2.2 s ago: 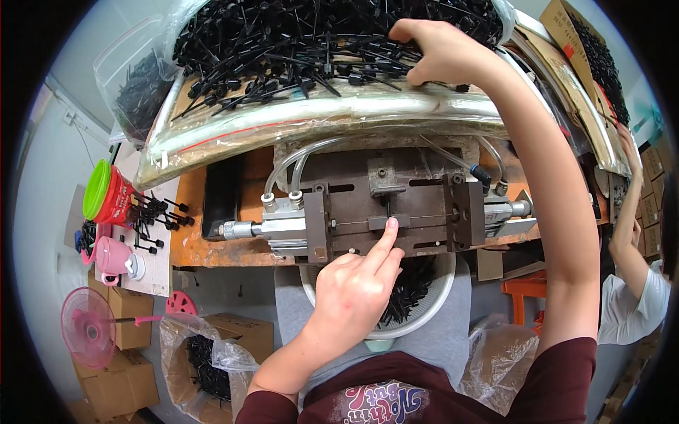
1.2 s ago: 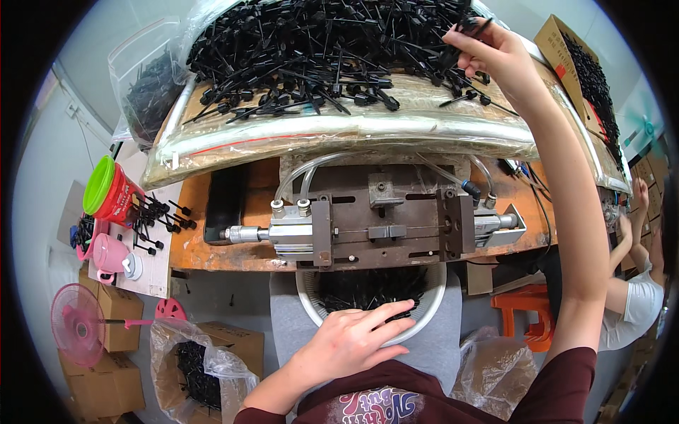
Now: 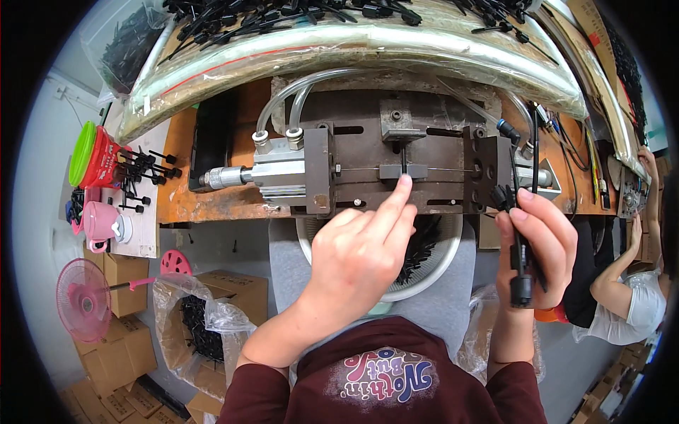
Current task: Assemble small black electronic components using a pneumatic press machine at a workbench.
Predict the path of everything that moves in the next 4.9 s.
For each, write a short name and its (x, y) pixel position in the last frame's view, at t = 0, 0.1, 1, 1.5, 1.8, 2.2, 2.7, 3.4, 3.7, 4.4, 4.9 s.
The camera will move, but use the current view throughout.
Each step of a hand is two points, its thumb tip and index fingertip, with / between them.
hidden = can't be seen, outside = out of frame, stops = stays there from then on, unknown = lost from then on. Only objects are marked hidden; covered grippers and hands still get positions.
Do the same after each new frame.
bunch of black plastic stems: (520, 242) (510, 242) (478, 231) (453, 236) (485, 204) (485, 198) (475, 203) (497, 234) (484, 235) (530, 223) (524, 252)
black plastic stem with cap: hidden hidden hidden hidden (413, 216) (387, 178) (395, 169) (394, 171) hidden hidden hidden
black plastic stem with cap: hidden hidden hidden hidden hidden hidden hidden hidden hidden (405, 323) (408, 173)
left hand: (404, 235)/(406, 215) (401, 232)/(404, 212) (387, 290)/(395, 261) (396, 288)/(419, 268) (398, 255)/(419, 243) (374, 238)/(386, 211) (389, 223)/(395, 206) (387, 234)/(394, 212) (409, 275)/(414, 229) (412, 335)/(418, 297) (402, 225)/(399, 220)
right hand: (493, 217)/(517, 209) (488, 221)/(511, 211) (470, 255)/(487, 232) (449, 257)/(460, 238) (467, 244)/(483, 222) (462, 233)/(483, 217) (456, 242)/(475, 222) (466, 238)/(489, 224) (460, 252)/(484, 243) (545, 236)/(542, 221) (509, 271)/(526, 266)

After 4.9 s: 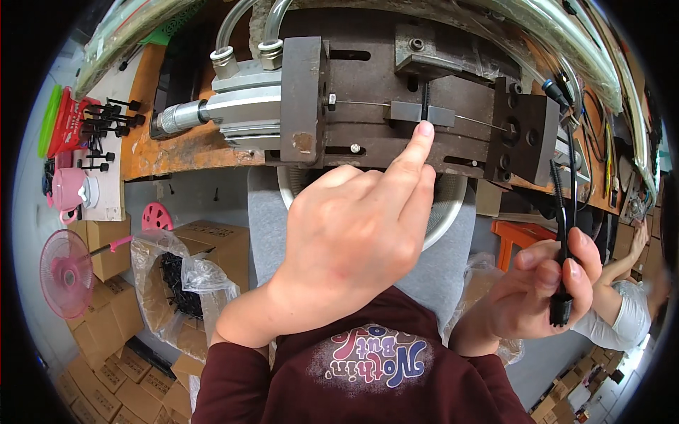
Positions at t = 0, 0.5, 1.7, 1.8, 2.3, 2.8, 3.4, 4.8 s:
bunch of black plastic stems: (563, 249) (516, 232) hidden hidden hidden hidden hidden hidden
black plastic stem with cap: hidden hidden (417, 113) (417, 112) (396, 204) hidden hidden hidden
black plastic stem with cap: hidden hidden (495, 202) (476, 190) (420, 155) (424, 111) hidden hidden
left hand: (411, 185)/(407, 178) (404, 194)/(417, 165) (401, 195)/(415, 167) (401, 192)/(414, 167) (373, 278)/(383, 257) (404, 308)/(413, 271) (391, 316)/(393, 301) (394, 303)/(388, 298)
right hand: (541, 268)/(564, 268) (479, 244)/(497, 233) (445, 244)/(484, 226) (439, 237)/(464, 218) (418, 213)/(429, 195) (424, 198)/(427, 175) unknown

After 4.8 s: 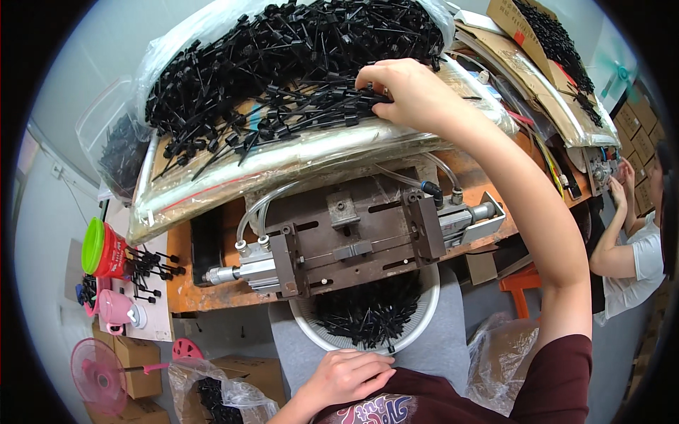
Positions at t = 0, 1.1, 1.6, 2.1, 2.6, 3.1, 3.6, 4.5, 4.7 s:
black plastic stem with cap: hidden hidden (416, 85) (341, 216) (328, 277) (336, 250) (337, 247) (378, 303) (389, 321)
left hand: (389, 372)/(383, 371) (397, 376)/(392, 374) (401, 312)/(398, 288) (360, 275)/(333, 247) (342, 304)/(334, 287) (348, 295)/(342, 282) (349, 291)/(342, 280) (381, 330)/(373, 316) (391, 362)/(386, 345)
right hand: (382, 105)/(361, 85) (428, 48)/(423, 45) (427, 90)/(430, 80) (347, 262)/(367, 251) (301, 112)/(298, 75) (288, 123)/(281, 111) (276, 99)/(282, 86) (355, 60)/(356, 50) (365, 43)/(362, 38)

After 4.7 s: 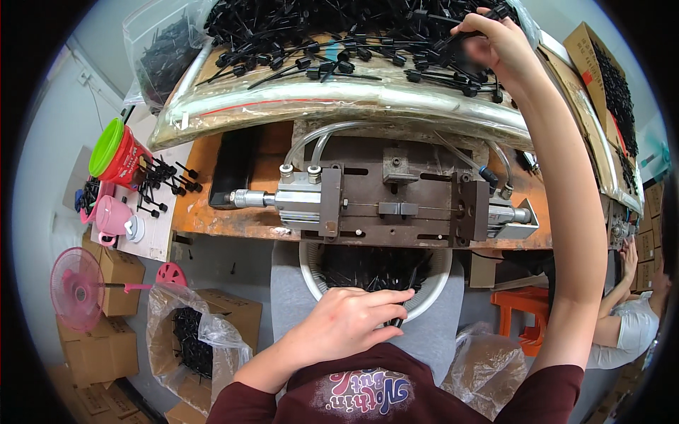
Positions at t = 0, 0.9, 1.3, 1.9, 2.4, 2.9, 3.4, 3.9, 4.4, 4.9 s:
bunch of black plastic stems: (472, 30) (439, 263) (493, 234) (488, 252) (489, 263) (474, 282) (473, 262) (473, 259) (484, 257) (478, 259)
black plastic stem with cap: hidden hidden (379, 234) (398, 214) (399, 206) (397, 217) hidden hidden hidden hidden
black plastic stem with cap: hidden hidden hidden hidden hidden (443, 291) (399, 212) (398, 205) hidden hidden
black plastic stem with cap: hidden hidden hidden hidden hidden hidden hidden hidden (411, 232) (399, 206)
left hand: (398, 334)/(399, 316) (362, 290)/(341, 215) (367, 275)/(368, 242) (396, 266)/(399, 249) (396, 258)/(399, 243) (413, 333)/(425, 302) (394, 268)/(399, 248) (395, 261)/(398, 240) (395, 288)/(407, 266) (393, 260)/(397, 241)
right hand: (462, 23)/(459, 17) (439, 257)/(429, 249) (506, 221)/(493, 206) (502, 245)/(494, 232) (500, 257)/(493, 246) (459, 286)/(455, 268) (484, 265)/(482, 254) (477, 251)/(475, 242) (496, 247)/(494, 247) (498, 249)/(485, 250)

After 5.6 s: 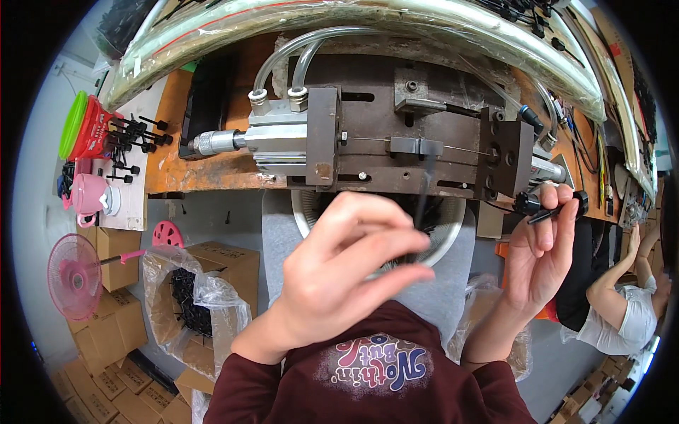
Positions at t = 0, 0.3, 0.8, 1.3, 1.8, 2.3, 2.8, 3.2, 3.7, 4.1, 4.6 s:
bunch of black plastic stems: (547, 208) (536, 214) (510, 259) (536, 229) (537, 241) (512, 235) hidden hidden hidden hidden hidden
black plastic stem with cap: (423, 201) (417, 145) (415, 159) hidden hidden hidden hidden hidden hidden hidden hidden
black plastic stem with cap: hidden hidden hidden (414, 168) (419, 141) (417, 153) hidden hidden hidden hidden hidden
black plastic stem with cap: hidden hidden hidden hidden hidden hidden (543, 227) (519, 227) (419, 160) (416, 141) (418, 141)
left hand: (423, 276)/(422, 238) (411, 215)/(416, 191) (455, 294)/(467, 232) (409, 235)/(422, 214) (406, 213)/(415, 190) (423, 244)/(438, 204) (407, 218)/(415, 194) (411, 216)/(415, 194) (413, 240)/(417, 208) (416, 212)/(417, 194) (413, 211)/(413, 193)
right hand: (573, 205)/(561, 189) (545, 216)/(536, 199) (493, 237)/(506, 214) (511, 199)/(527, 186) (517, 227)/(527, 210) (495, 224)/(508, 202) (518, 213)/(536, 189) (516, 225)/(522, 215) (501, 12)/(510, 6) (477, 3)/outside outside

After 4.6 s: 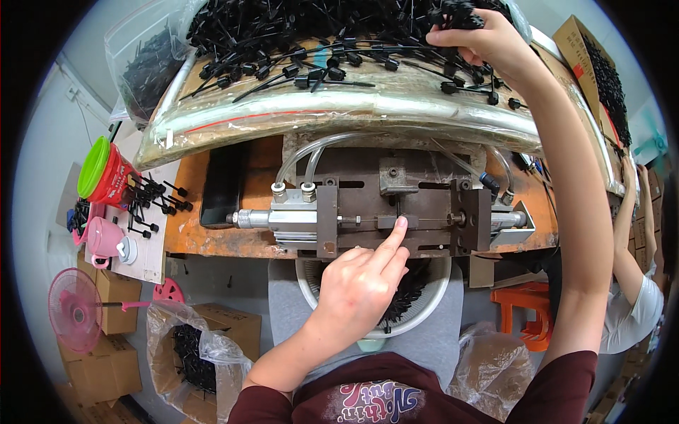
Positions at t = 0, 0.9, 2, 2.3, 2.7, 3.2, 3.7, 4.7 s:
bunch of black plastic stems: (456, 17) (466, 248) (444, 282) (448, 276) (471, 268) (483, 283) (451, 286) (480, 273)
black plastic stem with cap: hidden hidden hidden (421, 282) (399, 235) (398, 220) (399, 231) hidden
black plastic stem with cap: hidden hidden hidden hidden hidden hidden (435, 304) (400, 219)
left hand: (399, 271)/(398, 257) (416, 273)/(411, 223) (443, 332)/(423, 288) (414, 327)/(402, 284) (394, 281)/(400, 265) (396, 273)/(398, 256) (429, 323)/(438, 282) (400, 277)/(397, 258)
right hand: (437, 43)/(440, 39) (425, 255)/(428, 242) (421, 267)/(436, 241) (436, 264)/(436, 243) (443, 264)/(458, 248) (455, 278)/(483, 272) (438, 298)/(436, 280) (461, 265)/(481, 262)

